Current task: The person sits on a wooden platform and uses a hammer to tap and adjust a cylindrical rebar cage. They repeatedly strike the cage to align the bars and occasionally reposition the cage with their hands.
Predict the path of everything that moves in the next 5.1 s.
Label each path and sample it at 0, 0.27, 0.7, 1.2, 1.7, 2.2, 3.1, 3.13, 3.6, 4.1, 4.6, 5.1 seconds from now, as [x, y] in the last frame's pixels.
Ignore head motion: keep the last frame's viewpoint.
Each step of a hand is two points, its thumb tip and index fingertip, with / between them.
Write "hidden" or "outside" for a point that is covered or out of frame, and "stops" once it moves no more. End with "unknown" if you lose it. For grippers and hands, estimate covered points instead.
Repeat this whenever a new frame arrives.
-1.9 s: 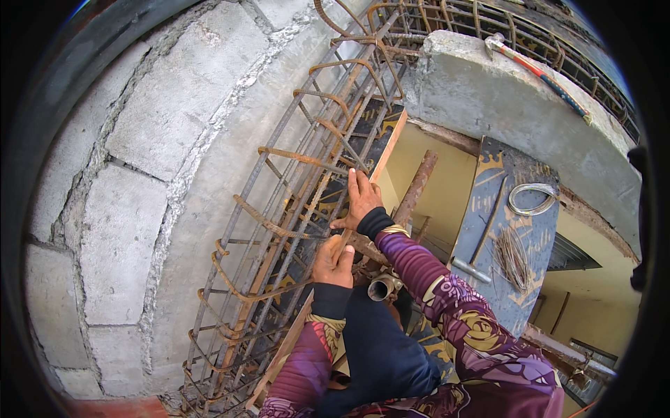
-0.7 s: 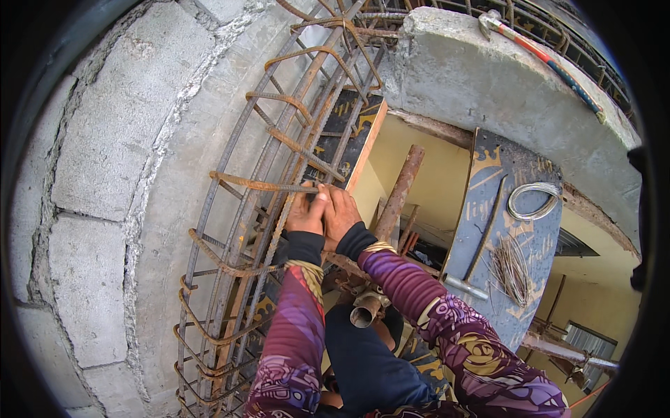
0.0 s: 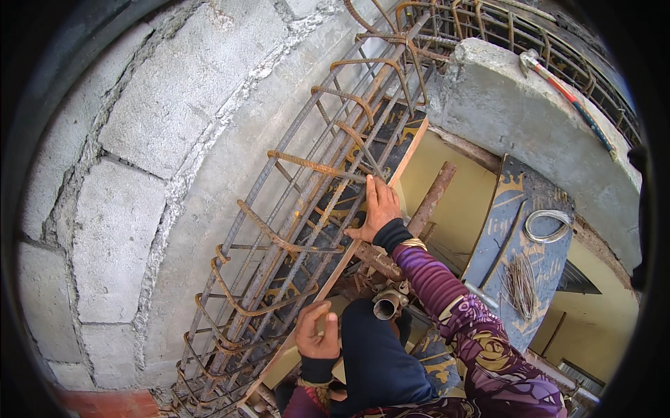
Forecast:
rusty rebar stirrup: [314, 166] [318, 169] [312, 178] [313, 190] [308, 201] [302, 193] stops
left hand: [330, 312]/[323, 305] [291, 282]/[282, 269] [318, 278]/[313, 273] [322, 192]/[302, 161] [315, 186]/[304, 167] [346, 289]/[322, 274] [306, 210]/[345, 206] [306, 209]/[346, 206] [311, 206]/[351, 207] [300, 208]/[339, 217] [296, 210]/[332, 217] [304, 206]/[339, 224]
right hand: [350, 231]/[372, 176] [342, 235]/[369, 183] [357, 199]/[362, 195] [355, 208]/[361, 201] [352, 235]/[367, 208] [329, 259]/[368, 206] [359, 237]/[365, 213] [360, 237]/[365, 213] [364, 238]/[366, 216] [353, 250]/[357, 227] [346, 256]/[348, 236] [348, 253]/[351, 234]

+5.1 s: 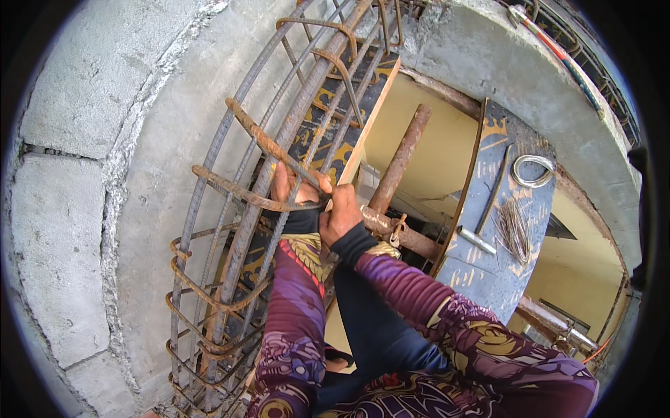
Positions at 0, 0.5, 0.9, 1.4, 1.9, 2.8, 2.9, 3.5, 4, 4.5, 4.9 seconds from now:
rusty rebar stirrup: [247, 195] [247, 195] [249, 199] [243, 189] [246, 188] [254, 183] [254, 185] [249, 194] [255, 182] [257, 187] [251, 182]
left hand: [270, 162]/[312, 177] [280, 183]/[283, 188] [313, 209]/[301, 204] [314, 208]/[304, 201] [309, 206]/[303, 202] [318, 199]/[306, 197] [318, 200]/[306, 200] [308, 201]/[302, 203] [309, 201]/[304, 204] [321, 210]/[297, 201] [319, 204]/[305, 206]
right hand: [327, 209]/[329, 187] [336, 184]/[336, 173] [327, 179]/[332, 173] [324, 209]/[327, 191] [319, 207]/[329, 199] [323, 199]/[331, 191] [321, 201]/[331, 192] [322, 202]/[325, 192] [319, 207]/[324, 201] [325, 211]/[326, 200] [321, 204]/[328, 191]

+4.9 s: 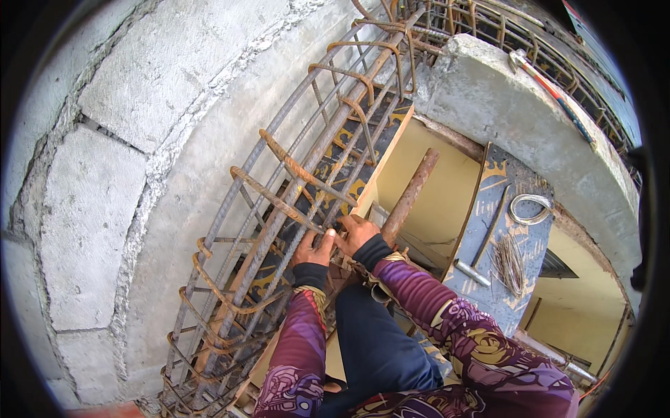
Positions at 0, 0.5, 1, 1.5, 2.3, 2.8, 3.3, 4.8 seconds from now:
rusty rebar stirrup: [298, 170] [298, 170] [317, 142] [317, 139] [252, 255] [231, 239] [237, 233] [226, 286]
rusty rebar stirrup: [276, 202] [274, 207] [277, 205] [281, 199] [221, 307] [221, 307] [221, 307] [223, 286]
left hand: [333, 231]/[319, 233] [329, 231]/[316, 228] [331, 230]/[316, 229] [332, 229]/[316, 230] [315, 371]/[312, 368] [319, 375]/[316, 370] [324, 371]/[321, 368] [243, 394]/[244, 391]
right hand: [334, 232]/[341, 222] [341, 227]/[360, 209] [342, 213]/[358, 165] [345, 210]/[357, 173] [344, 262]/[356, 239] [216, 261]/[223, 239] [221, 250]/[231, 232] [182, 300]/[195, 276]

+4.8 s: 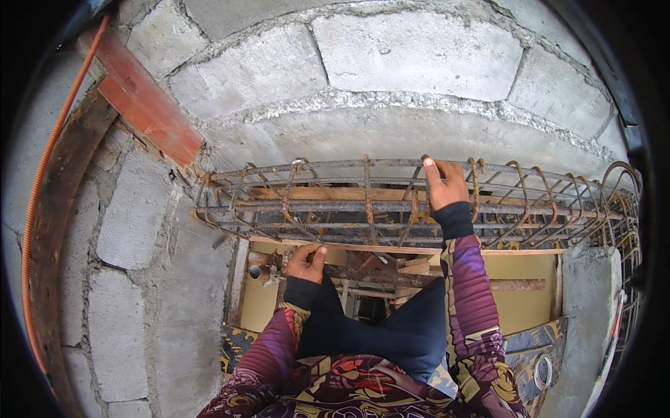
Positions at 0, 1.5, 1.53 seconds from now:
left hand: [326, 249]/[322, 248] [384, 305]/[380, 301] [388, 310]/[385, 304]
right hand: [427, 162]/[434, 163] [482, 395]/[482, 401] [483, 398]/[484, 403]

